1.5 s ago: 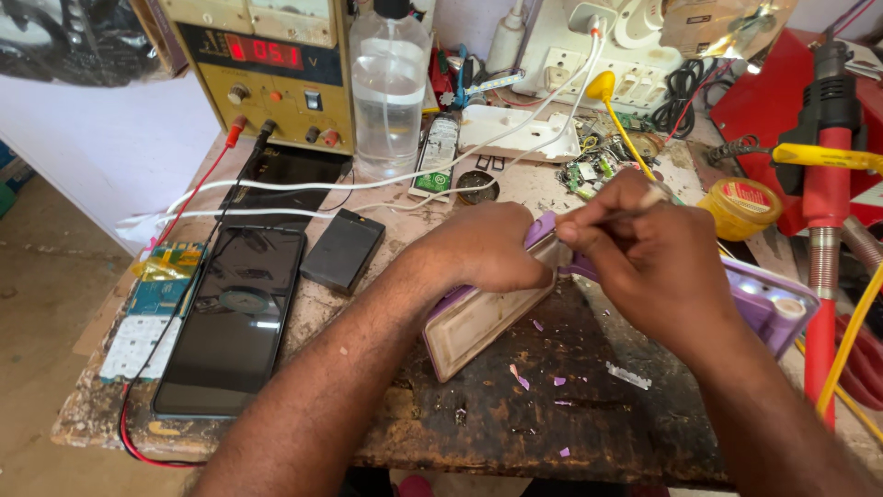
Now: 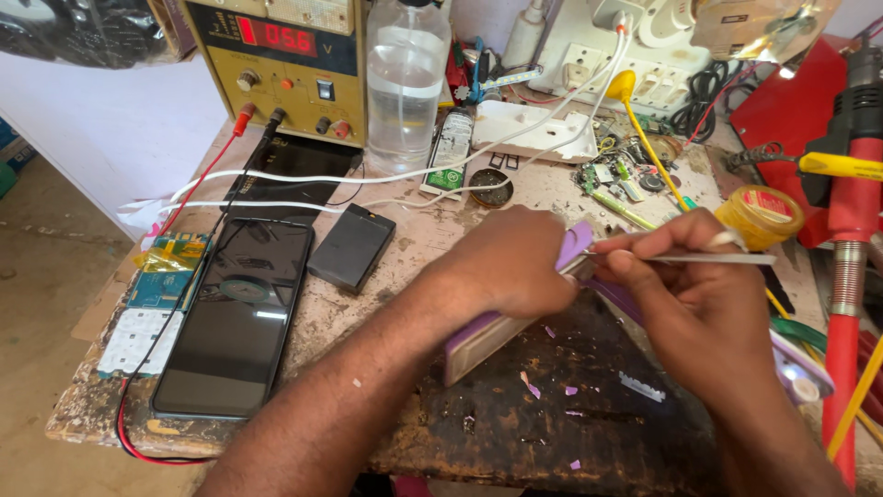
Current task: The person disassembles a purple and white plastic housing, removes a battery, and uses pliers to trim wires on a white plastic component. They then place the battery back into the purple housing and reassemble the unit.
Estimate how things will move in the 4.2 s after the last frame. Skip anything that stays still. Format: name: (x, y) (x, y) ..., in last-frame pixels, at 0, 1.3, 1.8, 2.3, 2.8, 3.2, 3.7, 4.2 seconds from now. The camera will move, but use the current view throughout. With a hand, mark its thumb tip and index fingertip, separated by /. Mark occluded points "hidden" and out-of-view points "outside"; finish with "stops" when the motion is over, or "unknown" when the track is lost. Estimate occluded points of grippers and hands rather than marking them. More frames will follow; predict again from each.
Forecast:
purple and white folding LED lamp: (552, 290) (630, 234) (693, 264) (708, 288) (707, 295) (708, 288) (719, 280) (669, 268)
flat metal pry tool: (683, 258) (604, 288) hidden hidden hidden hidden hidden hidden
left hand: (565, 289)/(544, 265) (582, 218)/(584, 159) (641, 269)/(655, 178) (633, 279)/(667, 187) (632, 287)/(669, 214) (640, 271)/(670, 207) (636, 277)/(674, 218) (634, 270)/(642, 203)
right hand: (621, 256)/(641, 249) (606, 279)/(649, 233) (675, 262)/(678, 209) (666, 279)/(698, 218) (672, 280)/(698, 235) (682, 270)/(697, 221) (684, 264)/(695, 223) (646, 248)/(654, 211)

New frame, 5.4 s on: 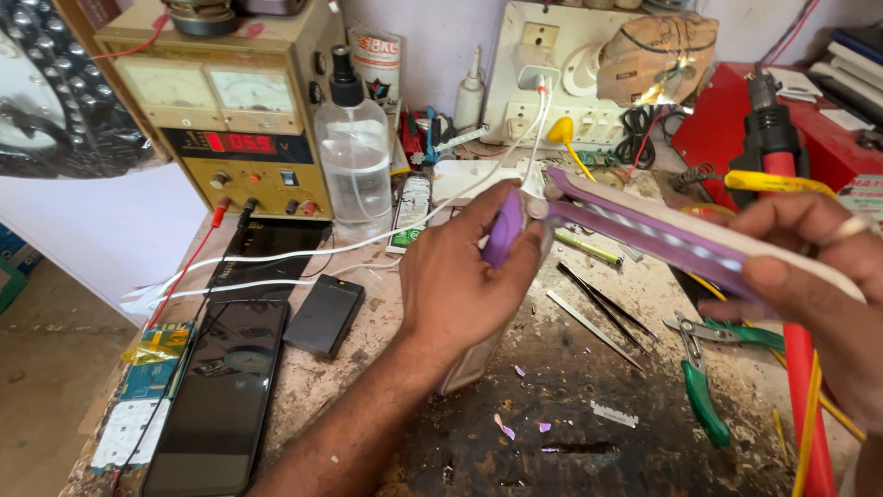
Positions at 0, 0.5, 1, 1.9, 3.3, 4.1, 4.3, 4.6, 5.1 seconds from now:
purple and white folding LED lamp: (579, 248) (554, 280) (563, 269) (583, 288) (548, 278) (544, 311) (544, 303) (537, 274) (539, 314)
left hand: (526, 238)/(504, 189) (514, 210)/(518, 166) (554, 228)/(519, 144) (557, 304)/(549, 209) (575, 284)/(534, 173) (582, 311)/(544, 205) (586, 309)/(527, 186) (604, 313)/(506, 177) (547, 317)/(535, 195)
right hand: (751, 257)/(726, 222) (649, 350)/(647, 269) (526, 357)/(600, 254) (575, 311)/(589, 268) (606, 231)/(586, 203) (614, 267)/(599, 246) (611, 264)/(600, 242) (584, 262)/(593, 243) (593, 296)/(598, 188)

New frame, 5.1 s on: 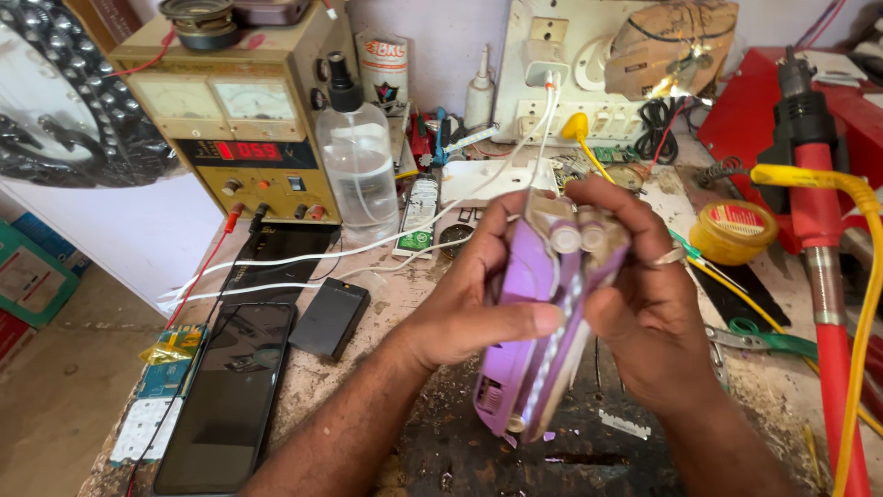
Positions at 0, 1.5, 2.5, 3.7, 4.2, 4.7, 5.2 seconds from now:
purple and white folding LED lamp: (546, 318) (566, 274) (599, 274) (560, 276) (557, 291) (530, 301) (496, 311)
left hand: (554, 321)/(546, 195) (546, 260)/(568, 179) (563, 272)/(572, 176) (573, 327)/(567, 205) (574, 337)/(572, 219) (534, 285)/(540, 247) (513, 300)/(516, 263)
right hand: (599, 300)/(608, 186) (564, 294)/(601, 235) (613, 306)/(631, 179) (619, 276)/(593, 212) (617, 264)/(598, 235) (600, 257)/(583, 236) (560, 284)/(536, 267)

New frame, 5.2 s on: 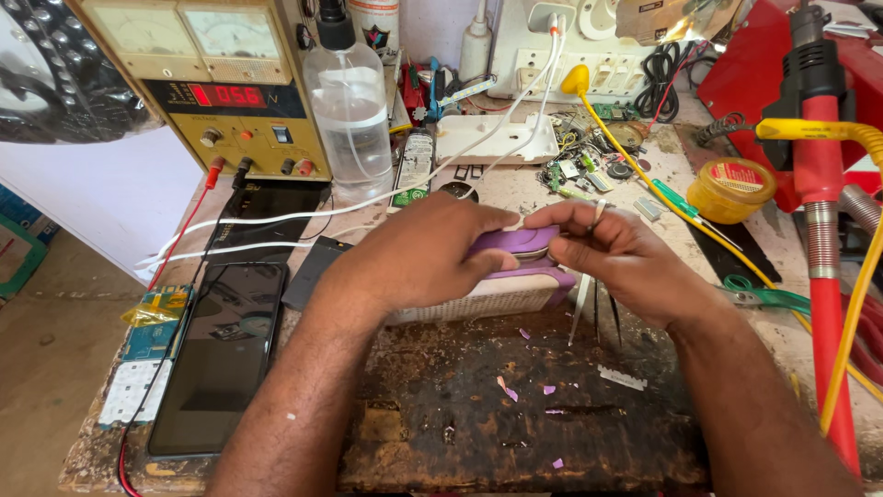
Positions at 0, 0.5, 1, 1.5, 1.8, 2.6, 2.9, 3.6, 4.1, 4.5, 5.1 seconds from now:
purple and white folding LED lamp: (490, 273) (473, 281) (478, 286) (485, 279) (485, 278) (486, 277) (483, 277) (491, 277) stops
flat metal pry tool: (581, 302) (581, 302) (580, 326) (568, 231) (529, 296) (521, 311) (494, 309) (549, 271) (546, 295) (542, 308) (553, 297)
left hand: (508, 261)/(511, 225) (492, 242)/(501, 230) (495, 253)/(507, 227) (489, 234)/(514, 222) (493, 231)/(515, 233) (493, 238)/(520, 221) (496, 238)/(524, 219) (494, 241)/(519, 219) (493, 245)/(517, 217) (495, 247)/(514, 225) (496, 253)/(517, 232)
right hand: (554, 246)/(530, 229) (594, 232)/(593, 227) (619, 328)/(575, 308) (596, 219)/(619, 187) (566, 254)/(567, 257) (566, 267)/(563, 271) (547, 272)/(549, 280) (568, 247)/(570, 248) (560, 256)/(570, 256) (558, 268)/(569, 271) (565, 270)/(562, 264)

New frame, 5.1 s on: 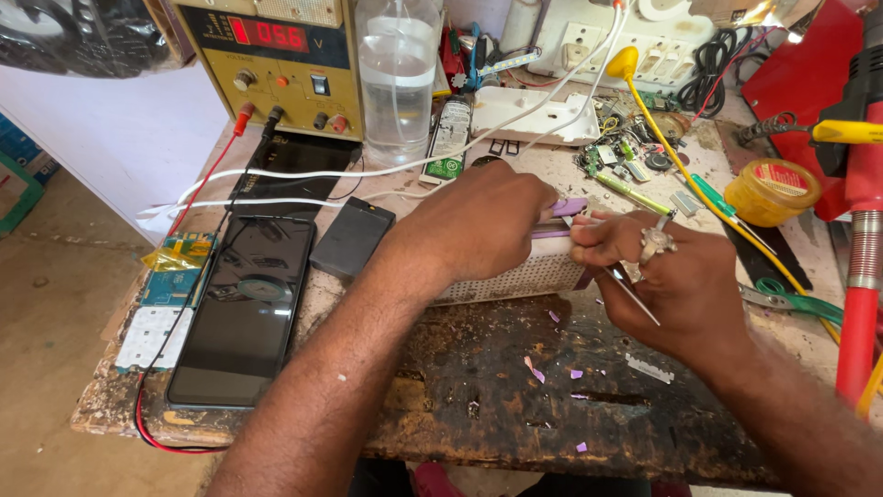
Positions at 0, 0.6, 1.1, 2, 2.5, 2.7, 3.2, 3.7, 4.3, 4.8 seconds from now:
purple and white folding LED lamp: (510, 260) (510, 263) (513, 267) (495, 273) (503, 259) (512, 255) (517, 262) (526, 261) (548, 275) (567, 278)
flat metal pry tool: (615, 277) (623, 257) (670, 258) (653, 264) (643, 268) (643, 268) (643, 268) (643, 268) hidden hidden
left hand: (518, 235)/(540, 215) (544, 236)/(554, 220) (541, 238)/(552, 228) (533, 248)/(533, 209) (537, 229)/(519, 208) (535, 235)/(522, 196) (536, 242)/(542, 214) (545, 244)/(556, 210) (561, 264)/(584, 219) (592, 273)/(601, 223)
right hand: (588, 258)/(587, 251) (586, 255)/(592, 246) (617, 252)/(635, 254) (618, 248)/(610, 209) (545, 302)/(627, 202) (478, 361)/(610, 193) (468, 386)/(582, 205) (524, 328)/(614, 200) (560, 311)/(635, 215) (577, 330)/(678, 233)

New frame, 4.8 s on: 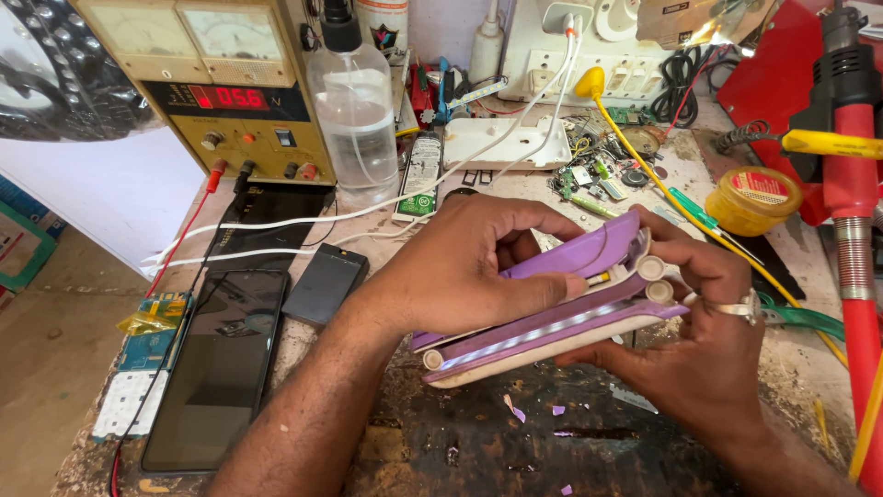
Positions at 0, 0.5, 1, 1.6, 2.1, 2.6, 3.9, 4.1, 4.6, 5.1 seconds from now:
purple and white folding LED lamp: (552, 304) (567, 327) (580, 347) (601, 365) (606, 373) (610, 370) (564, 333) (585, 281) (602, 288) (610, 289)
left hand: (572, 299)/(581, 245) (580, 335)/(586, 259) (568, 392)/(611, 270) (556, 433)/(631, 285) (560, 446)/(627, 295) (560, 430)/(629, 287) (592, 335)/(597, 243) (608, 255)/(577, 178) (602, 238)/(571, 165) (603, 237)/(565, 175)
right hand: (568, 355)/(660, 250) (598, 359)/(683, 280) (627, 377)/(692, 350) (687, 439)/(717, 399) (724, 447)/(734, 420) (697, 436)/(734, 402) (587, 356)/(683, 255) (632, 333)/(696, 173) (609, 281)/(659, 157) (620, 276)/(666, 158)

